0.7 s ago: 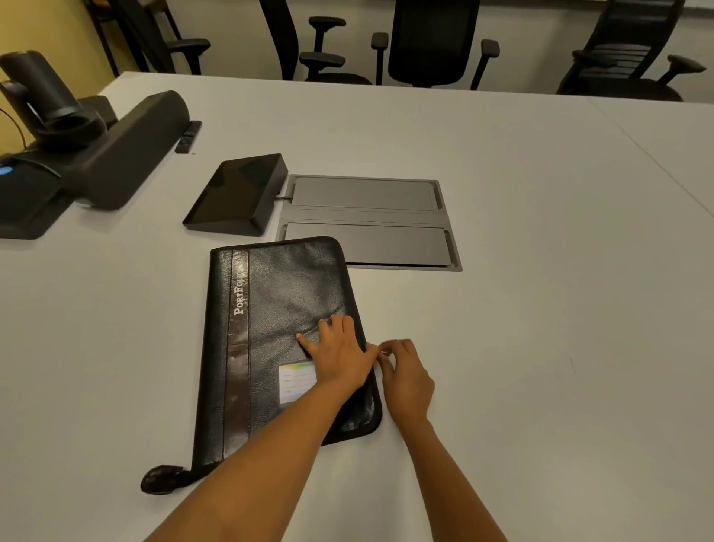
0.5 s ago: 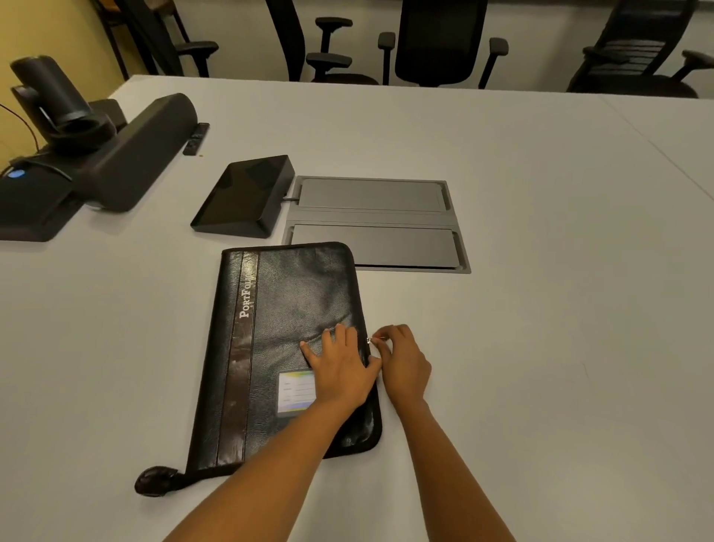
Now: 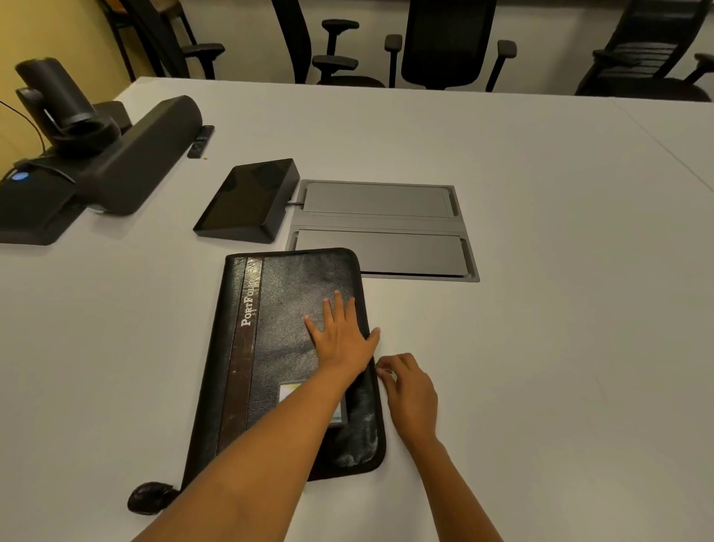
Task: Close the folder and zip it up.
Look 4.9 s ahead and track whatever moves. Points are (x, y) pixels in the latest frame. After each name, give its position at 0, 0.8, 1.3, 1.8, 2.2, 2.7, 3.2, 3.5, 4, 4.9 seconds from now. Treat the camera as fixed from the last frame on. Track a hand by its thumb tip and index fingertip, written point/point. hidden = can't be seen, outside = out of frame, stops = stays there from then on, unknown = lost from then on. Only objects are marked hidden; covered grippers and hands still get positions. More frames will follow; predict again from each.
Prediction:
black leather zip portfolio folder: (287, 362) (281, 379) (287, 370) (287, 378) (288, 378) (288, 377) stops
left hand: (376, 325)/(348, 295) (373, 329)/(356, 298) (378, 283)/(366, 263) (381, 290)/(375, 286) (372, 284)/(370, 284) (363, 269)/(357, 271) (350, 267)/(346, 270) (334, 264)/(334, 268) (338, 261)/(335, 267) (336, 257)/(343, 270)
right hand: (382, 366)/(377, 365) (382, 325)/(380, 324) (386, 309)/(387, 309) (388, 292)/(386, 287) (375, 300)/(375, 311) (370, 300)/(374, 317) (365, 281)/(370, 281) (364, 278)/(364, 275) (365, 277)/(366, 276) (358, 269)/(352, 266)

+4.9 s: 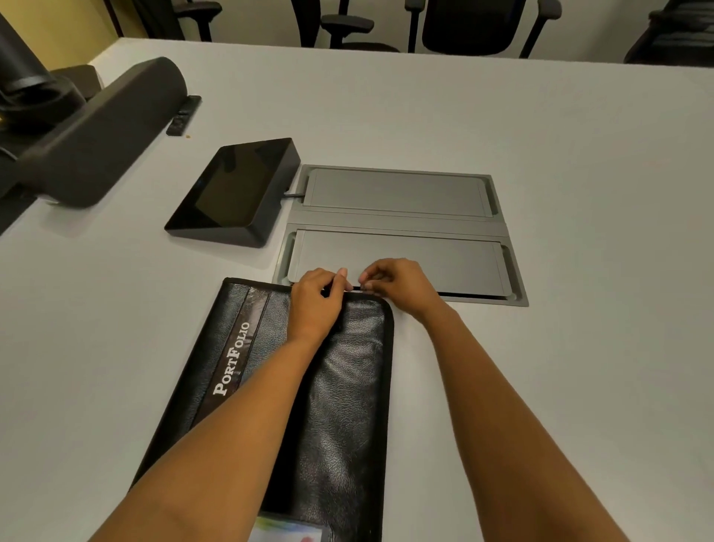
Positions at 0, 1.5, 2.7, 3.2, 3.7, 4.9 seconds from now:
black leather zip portfolio folder: (284, 430) (284, 431) (281, 429) (280, 429) (254, 489) outside
left hand: (343, 271)/(351, 288) (311, 268)/(310, 272) (212, 275)/(195, 271) (250, 324)/(244, 292) (240, 459)/(237, 396) outside
right hand: (370, 286)/(363, 282) (345, 302)/(361, 276) (321, 310)/(327, 281) (326, 318)/(334, 284) (323, 426)/(340, 380) outside

